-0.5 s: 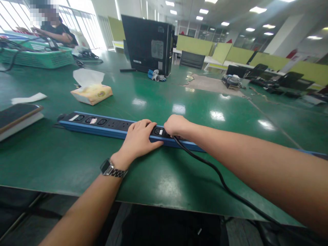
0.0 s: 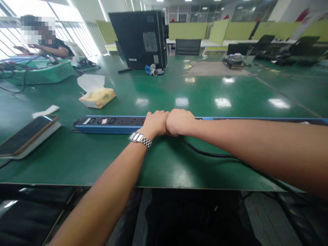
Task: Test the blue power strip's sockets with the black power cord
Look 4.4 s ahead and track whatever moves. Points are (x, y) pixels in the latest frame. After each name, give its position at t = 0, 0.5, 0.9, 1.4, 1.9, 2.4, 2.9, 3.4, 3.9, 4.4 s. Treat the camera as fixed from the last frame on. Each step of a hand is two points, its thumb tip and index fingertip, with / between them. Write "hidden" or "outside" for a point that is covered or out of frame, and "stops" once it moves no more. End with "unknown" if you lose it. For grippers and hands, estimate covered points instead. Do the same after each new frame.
black power cord: (218, 155) (277, 121) (261, 136) (258, 158) (303, 129) (305, 140) (292, 145) (266, 144) (281, 143) outside
left hand: (174, 132)/(169, 121) (178, 136)/(169, 122) (178, 135)/(170, 121) (178, 135)/(170, 121) (178, 135)/(168, 122) (178, 134)/(169, 121) (178, 134)/(168, 122) (177, 134)/(168, 122) (242, 140)/(235, 120) (240, 135)/(233, 121)
right hand: (172, 127)/(172, 125) (220, 104)/(222, 115) (203, 116)/(213, 123) (203, 119)/(211, 119) (248, 79)/(250, 82) (243, 115)/(244, 118) (238, 117)/(246, 122) (235, 118)/(242, 119) (238, 118)/(247, 127) (327, 115)/(316, 130)

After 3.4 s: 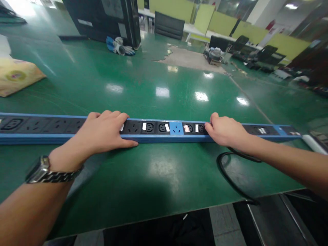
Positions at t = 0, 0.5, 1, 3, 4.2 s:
black power cord: (231, 153) (243, 156) (285, 153) (261, 168) outside
left hand: (137, 142)/(127, 124) (210, 147)/(206, 125) (208, 142)/(204, 125) (205, 141)/(203, 124) (230, 140)/(215, 125)
right hand: (206, 123)/(213, 124) (209, 123)/(215, 135) (284, 129)/(272, 143) (255, 122)/(260, 133) (314, 126)/(309, 140)

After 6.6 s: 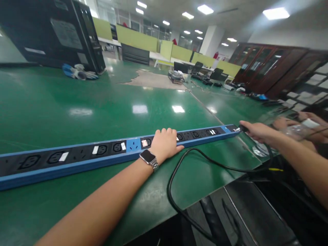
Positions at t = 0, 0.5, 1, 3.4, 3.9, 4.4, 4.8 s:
black power cord: (246, 171) (245, 167) (244, 169) (241, 168) (241, 169) (252, 139) (222, 152)
right hand: (239, 122)/(244, 134) (227, 122)/(233, 131) (224, 125)/(231, 132) (219, 126)/(226, 135) (221, 127)/(225, 135) (227, 91)/(234, 109) (203, 127)/(210, 136)

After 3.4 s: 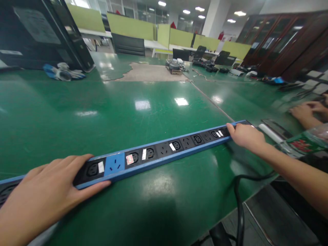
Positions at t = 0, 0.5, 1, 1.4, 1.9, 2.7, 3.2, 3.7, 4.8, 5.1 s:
black power cord: (256, 178) (256, 179) (279, 152) (233, 163) (224, 170) (244, 212) (222, 206) hidden (213, 201) (214, 202)
right hand: (227, 126)/(235, 135) (230, 127)/(235, 136) (241, 82)/(250, 106) (206, 130)/(216, 139) (207, 136)/(216, 144) (191, 133)/(204, 150) (163, 141)/(177, 153) unknown

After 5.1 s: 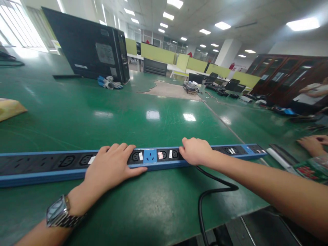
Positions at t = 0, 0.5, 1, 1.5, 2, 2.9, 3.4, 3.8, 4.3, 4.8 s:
black power cord: (231, 186) (222, 183) (219, 179) (228, 195) (180, 161) (174, 225) (175, 226) (168, 221) (168, 226) (153, 186)
left hand: (145, 166)/(135, 151) (145, 168)/(135, 151) (163, 167)/(156, 166) (191, 146)/(196, 156) (141, 108)/(152, 114) (151, 152)/(155, 175) (156, 158)/(159, 170) (156, 163)/(158, 171) (153, 155)/(159, 164) (108, 127)/(123, 140)
right hand: (180, 146)/(185, 146) (169, 144)/(175, 150) (174, 131)/(175, 144) (187, 140)/(189, 146) (186, 142)/(188, 150) (184, 141)/(188, 150) (144, 138)/(150, 142) (138, 145)/(145, 149) (161, 143)/(164, 149) (161, 144)/(163, 150)

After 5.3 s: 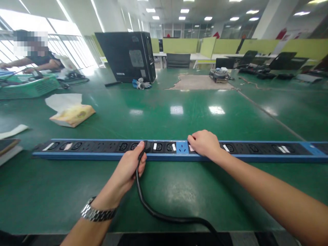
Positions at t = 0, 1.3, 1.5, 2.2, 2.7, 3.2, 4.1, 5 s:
black power cord: (151, 210) (149, 216) (156, 207) (156, 199) (155, 204) (166, 167) (200, 199) (201, 199)
left hand: (145, 141)/(143, 161) (145, 147)/(152, 154) (146, 146)/(150, 153) (146, 143)/(149, 152) (149, 142)/(148, 155) (126, 126)/(130, 139) (188, 141)/(191, 155) (185, 154)/(189, 161)
right hand: (192, 136)/(195, 143) (172, 149)/(180, 145) (171, 146)/(178, 144) (171, 144)/(178, 143) (171, 144)/(178, 143) (171, 145)/(178, 144) (179, 138)/(182, 143) (158, 135)/(170, 138)

